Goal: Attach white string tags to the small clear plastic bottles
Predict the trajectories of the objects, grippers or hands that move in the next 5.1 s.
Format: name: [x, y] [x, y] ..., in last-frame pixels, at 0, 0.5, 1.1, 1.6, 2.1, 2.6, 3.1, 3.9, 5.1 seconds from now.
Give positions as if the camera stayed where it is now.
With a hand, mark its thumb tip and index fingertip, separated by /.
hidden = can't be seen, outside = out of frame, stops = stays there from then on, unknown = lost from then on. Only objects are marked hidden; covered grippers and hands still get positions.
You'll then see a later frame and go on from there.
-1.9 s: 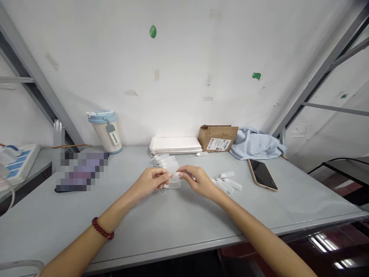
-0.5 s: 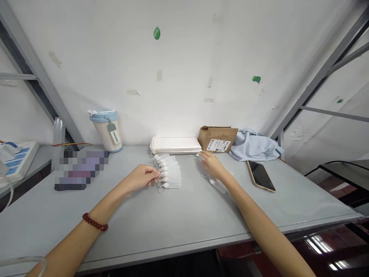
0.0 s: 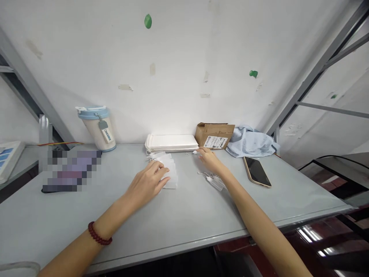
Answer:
small clear bottle with string: [197, 152] [197, 152] [197, 152] [197, 152] [197, 153] [197, 152] [194, 160] [181, 165] [178, 168]
small clear bottle with string: [170, 185] [170, 195] hidden hidden hidden [164, 195] stops
small clear bottle with string: [172, 180] [175, 189] hidden hidden hidden hidden [166, 188] stops
left hand: [166, 176]/[168, 173] [175, 200]/[176, 180] [184, 203]/[187, 190] [182, 197]/[180, 186] [181, 199]/[178, 184] [174, 180]/[174, 175] [169, 175]/[172, 174] [165, 171]/[168, 172] [167, 168]/[168, 176]
right hand: [201, 156]/[195, 151] [202, 158]/[196, 152] [202, 158]/[196, 152] [202, 159]/[196, 152] [202, 158]/[198, 151] [200, 159]/[196, 150] [198, 160]/[193, 158] [188, 160]/[184, 164] [185, 162]/[183, 168]

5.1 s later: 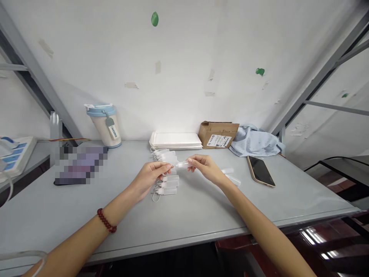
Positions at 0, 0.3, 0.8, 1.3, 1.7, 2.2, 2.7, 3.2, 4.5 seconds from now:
small clear bottle with string: [183, 165] [183, 164] [182, 166] [181, 166] [180, 169] [180, 171] [181, 168] [180, 167] [171, 173]
left hand: [171, 165]/[172, 172] [171, 166]/[172, 172] [170, 164]/[170, 170] [170, 164]/[169, 172] [171, 167]/[170, 173] [173, 169]/[170, 176] [172, 166]/[171, 173] [169, 168]/[167, 174] [163, 171]/[151, 181]
right hand: [189, 159]/[187, 165] [190, 159]/[186, 165] [188, 163]/[188, 169] [186, 164]/[186, 170] [184, 166]/[184, 173] [182, 167]/[183, 175] [185, 162]/[187, 173] [188, 160]/[193, 171] [228, 172]/[223, 169]

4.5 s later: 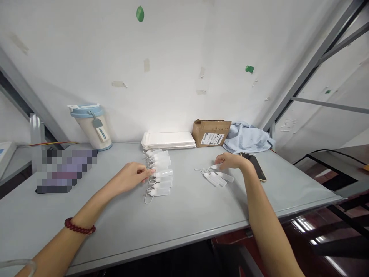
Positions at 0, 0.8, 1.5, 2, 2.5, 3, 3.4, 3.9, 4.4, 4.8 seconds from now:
small clear bottle with string: [218, 166] [184, 161] [179, 167] [179, 169] [179, 169] [179, 169] [179, 169] [179, 171] [180, 169] [181, 166]
left hand: [155, 172]/[143, 183] [164, 168]/[165, 167] [166, 170]/[166, 175] [166, 170]/[165, 178] [165, 170]/[164, 178] [165, 171]/[163, 178] [165, 172]/[163, 179] [165, 172]/[163, 179] [163, 169]/[159, 178] [163, 170]/[164, 173]
right hand: [222, 169]/[217, 167] [187, 162]/[182, 165] [182, 169]/[176, 169] [182, 170]/[176, 171] [181, 170]/[176, 171] [181, 171]/[175, 171] [181, 170]/[175, 171] [181, 172]/[175, 173] [181, 169]/[175, 169] [183, 166]/[177, 167]

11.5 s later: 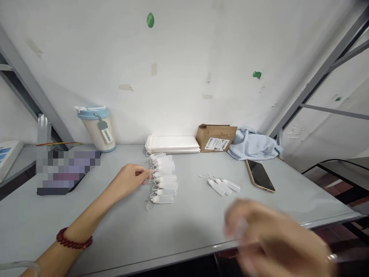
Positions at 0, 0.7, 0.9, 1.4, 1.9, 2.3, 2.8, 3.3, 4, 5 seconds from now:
small clear bottle with string: [224, 186] [224, 186] [217, 174] [180, 171] [183, 173] [184, 173] [184, 173] [185, 173] [182, 177] [181, 182]
left hand: [155, 171]/[148, 183] [158, 171]/[153, 183] [160, 171]/[155, 183] [164, 172]/[165, 171] [169, 178]/[168, 180] [168, 177]/[168, 182] [166, 173]/[167, 181] [169, 176]/[167, 184] [171, 176]/[164, 189] [172, 182]/[169, 193]
right hand: [231, 213]/[224, 209] [228, 178]/[229, 179] [214, 172]/[214, 172] [177, 169]/[178, 175] [179, 172]/[181, 178] [180, 171]/[183, 178] [180, 172]/[183, 178] [180, 173]/[183, 179] [178, 175]/[181, 182] [177, 180]/[180, 186]

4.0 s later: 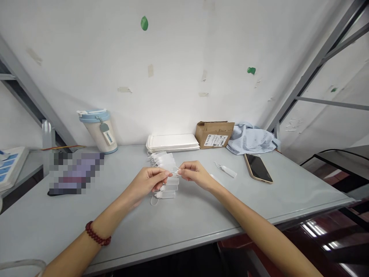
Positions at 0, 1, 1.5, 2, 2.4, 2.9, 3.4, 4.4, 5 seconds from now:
small clear bottle with string: [182, 172] [181, 177] [180, 174] [179, 178] [177, 171] [170, 170] [170, 170] [170, 170] hidden
small clear bottle with string: [228, 172] [228, 172] [228, 172] [228, 172] [228, 172] [228, 172] [228, 171] [186, 169] [185, 173]
left hand: [171, 172]/[166, 184] [173, 178]/[170, 188] [170, 170]/[171, 183] [172, 179]/[170, 188] [166, 173]/[166, 179] [160, 171]/[161, 174] [155, 167]/[157, 168] [165, 171]/[167, 164] [171, 176]/[172, 176]
right hand: [179, 171]/[181, 177] [177, 176]/[181, 182] [177, 174]/[181, 180] [176, 178]/[181, 183] [180, 170]/[182, 173] [217, 157]/[216, 156] [226, 166]/[227, 160] [187, 171]/[182, 172] [185, 170]/[180, 175]

